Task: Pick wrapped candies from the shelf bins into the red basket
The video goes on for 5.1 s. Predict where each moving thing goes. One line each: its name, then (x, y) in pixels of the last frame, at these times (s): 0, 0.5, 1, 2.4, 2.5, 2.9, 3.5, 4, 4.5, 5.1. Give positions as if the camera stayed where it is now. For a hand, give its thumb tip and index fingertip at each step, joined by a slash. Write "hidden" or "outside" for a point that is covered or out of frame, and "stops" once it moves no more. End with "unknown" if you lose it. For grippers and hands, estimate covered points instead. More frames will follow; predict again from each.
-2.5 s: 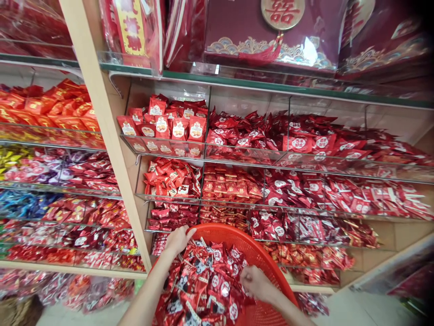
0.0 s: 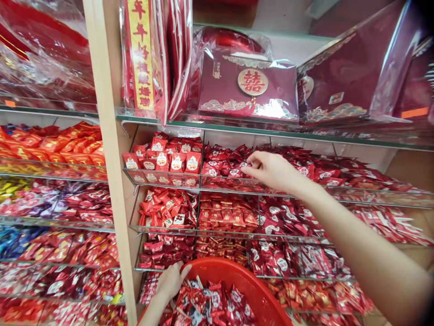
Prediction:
right hand: (241, 171)/(248, 167) (224, 165)/(237, 160) (234, 177)/(243, 161) (238, 180)/(243, 166) (238, 180)/(244, 164) (239, 175)/(242, 160) (241, 171)/(242, 162) (251, 167)/(247, 157) (251, 166)/(249, 155) (248, 177)/(247, 159)

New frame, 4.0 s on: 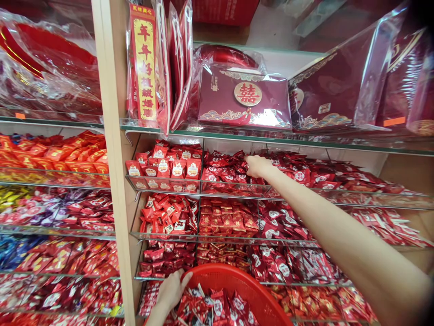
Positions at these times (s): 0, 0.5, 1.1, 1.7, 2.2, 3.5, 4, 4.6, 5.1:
red plastic basket: (218, 312) (219, 313) (219, 315) (219, 315) (221, 322) outside outside outside outside
handful of dark red wrapped candies: hidden hidden (249, 168) (258, 162) (259, 161) (227, 276) (229, 277) (239, 274) (219, 306)
right hand: (249, 173)/(246, 162) (250, 172)/(247, 161) (247, 182)/(246, 164) (250, 168)/(253, 152) (253, 164)/(256, 152) (220, 279)/(223, 265) (222, 277)/(226, 268) (231, 271)/(235, 262) (212, 322)/(210, 294)

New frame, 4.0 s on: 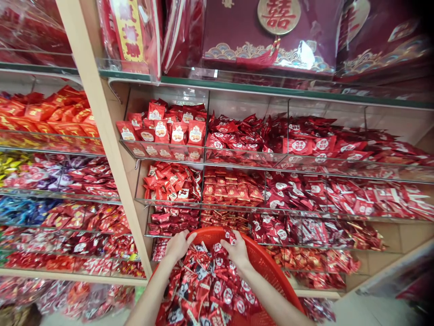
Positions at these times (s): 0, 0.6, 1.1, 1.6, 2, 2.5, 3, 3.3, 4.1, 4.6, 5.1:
handful of dark red wrapped candies: (230, 238) (239, 237) (220, 260) (221, 259) (232, 241) (234, 237) (236, 236) (223, 264) (222, 264) hidden hidden
right hand: (223, 239)/(227, 231) (232, 234)/(236, 227) (213, 272)/(212, 251) (214, 266)/(215, 249) (225, 244)/(228, 235) (228, 239)/(231, 234) (230, 238)/(232, 233) (221, 269)/(218, 258) (220, 268)/(219, 254) (234, 239)/(238, 227) (244, 292)/(241, 287)

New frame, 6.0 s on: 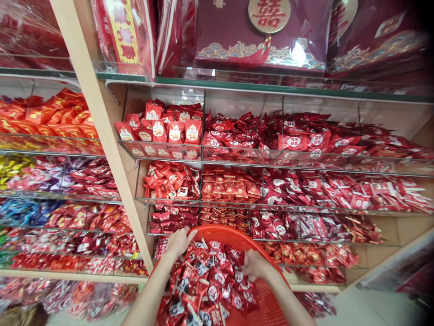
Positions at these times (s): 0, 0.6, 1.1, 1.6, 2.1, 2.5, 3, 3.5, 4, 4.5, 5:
red plastic basket: (224, 286) (219, 263) (218, 258) stops
handful of dark red wrapped candies: hidden hidden hidden hidden hidden hidden hidden hidden (221, 118) (233, 111) (237, 115)
right hand: (244, 275)/(246, 266) (251, 216)/(251, 213) (227, 139)/(215, 108) (217, 130)/(208, 117) (220, 138)/(212, 118) (221, 131)/(214, 122) (223, 127)/(218, 122) (225, 132)/(220, 122) (229, 126)/(219, 116) (235, 122)/(227, 103) (238, 125)/(230, 106)

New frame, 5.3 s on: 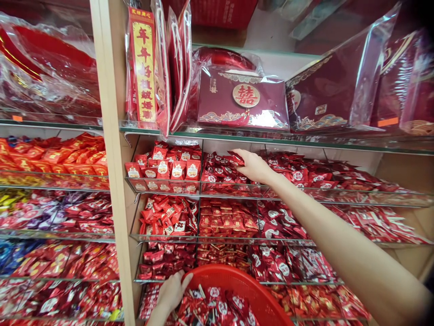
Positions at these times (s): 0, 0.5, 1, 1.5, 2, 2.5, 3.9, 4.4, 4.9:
red plastic basket: (219, 312) (219, 312) outside outside outside outside outside stops
handful of dark red wrapped candies: (237, 159) (248, 157) (258, 208) (229, 270) (223, 283) (221, 286) (231, 272) (231, 286) (229, 287)
right hand: (238, 166)/(230, 151) (243, 161)/(239, 149) (247, 213)/(243, 198) (223, 274)/(222, 266) (229, 293)/(215, 266) (226, 297)/(213, 273) (226, 277)/(224, 278) (236, 290)/(226, 277) (234, 287)/(228, 277)

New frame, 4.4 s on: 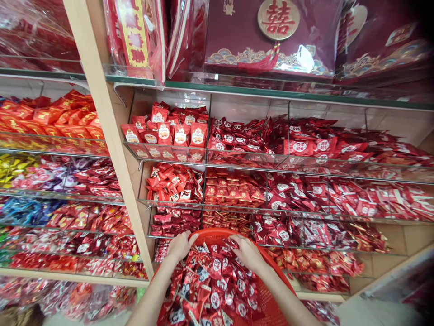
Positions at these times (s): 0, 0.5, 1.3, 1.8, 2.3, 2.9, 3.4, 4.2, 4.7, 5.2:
red plastic basket: (227, 289) (227, 290) (227, 291) (228, 291) (229, 292) (229, 292) (222, 272) (221, 264) stops
dark red wrapped candy: hidden hidden hidden hidden hidden hidden hidden (227, 135) (230, 119) (247, 132)
right hand: (236, 249)/(228, 238) (234, 246)/(229, 238) (234, 243)/(235, 242) (237, 248)/(234, 245) (221, 267)/(219, 253) (220, 283)/(214, 266) (219, 241)/(214, 230) (228, 147)/(225, 134) (230, 119)/(231, 124) (245, 135)/(244, 134)

